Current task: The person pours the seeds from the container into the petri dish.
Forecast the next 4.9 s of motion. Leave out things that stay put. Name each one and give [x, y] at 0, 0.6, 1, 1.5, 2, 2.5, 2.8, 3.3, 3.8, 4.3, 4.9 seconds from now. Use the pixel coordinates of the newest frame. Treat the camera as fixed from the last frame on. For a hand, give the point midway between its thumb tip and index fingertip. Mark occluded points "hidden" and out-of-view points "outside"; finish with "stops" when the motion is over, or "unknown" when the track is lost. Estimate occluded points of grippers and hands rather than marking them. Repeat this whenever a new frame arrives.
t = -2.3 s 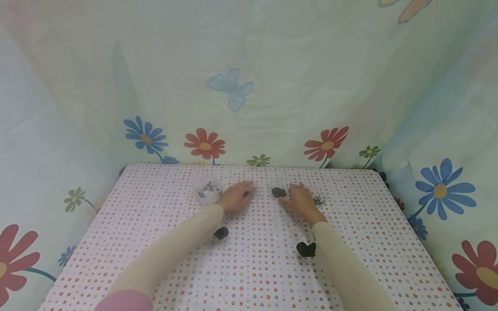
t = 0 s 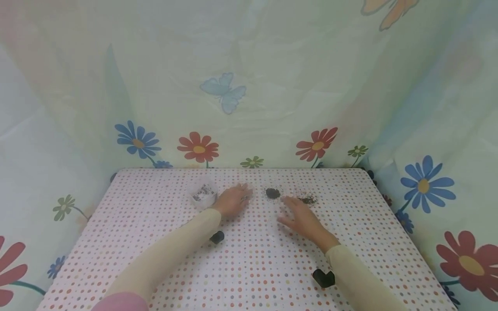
clear petri dish lid: hidden [284, 222] [280, 223] [281, 224] [281, 225] [280, 223] [277, 221] [274, 209] [274, 204] [274, 200] [274, 197]
right hand: [290, 208] [285, 218] [283, 226] [285, 228] [283, 229] [281, 226] [282, 222] [281, 209] [281, 204] [281, 199] [282, 194]

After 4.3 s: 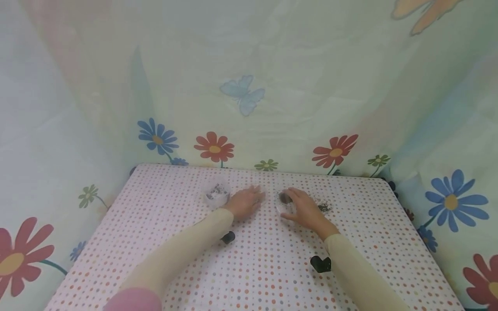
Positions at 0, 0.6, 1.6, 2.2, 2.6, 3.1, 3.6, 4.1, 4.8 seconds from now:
clear petri dish lid: [286, 204] [286, 201] [287, 197] stops
right hand: [293, 204] [294, 199] [293, 195] [293, 194] [292, 193] [291, 194] [292, 193] [294, 194] [297, 200]

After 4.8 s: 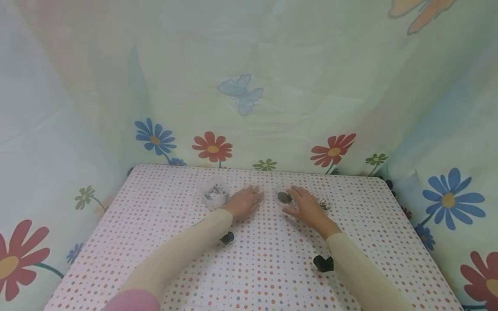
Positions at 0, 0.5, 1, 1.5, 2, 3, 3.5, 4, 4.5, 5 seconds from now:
right hand: [296, 200] [300, 203] [306, 207] [312, 210] [318, 216] [328, 228] stops

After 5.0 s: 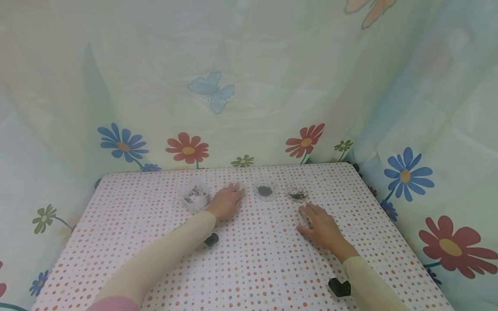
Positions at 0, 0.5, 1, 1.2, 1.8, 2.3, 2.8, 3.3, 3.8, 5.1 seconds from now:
clear petri dish lid: [309, 219] [307, 213] [302, 205] [302, 202] [300, 198] [299, 197] [299, 194] [297, 192] [296, 191] [294, 189]
right hand: [310, 216] [311, 213] [306, 206] [306, 203] [305, 197] [306, 196] [305, 194] [302, 191] [302, 188] [298, 187]

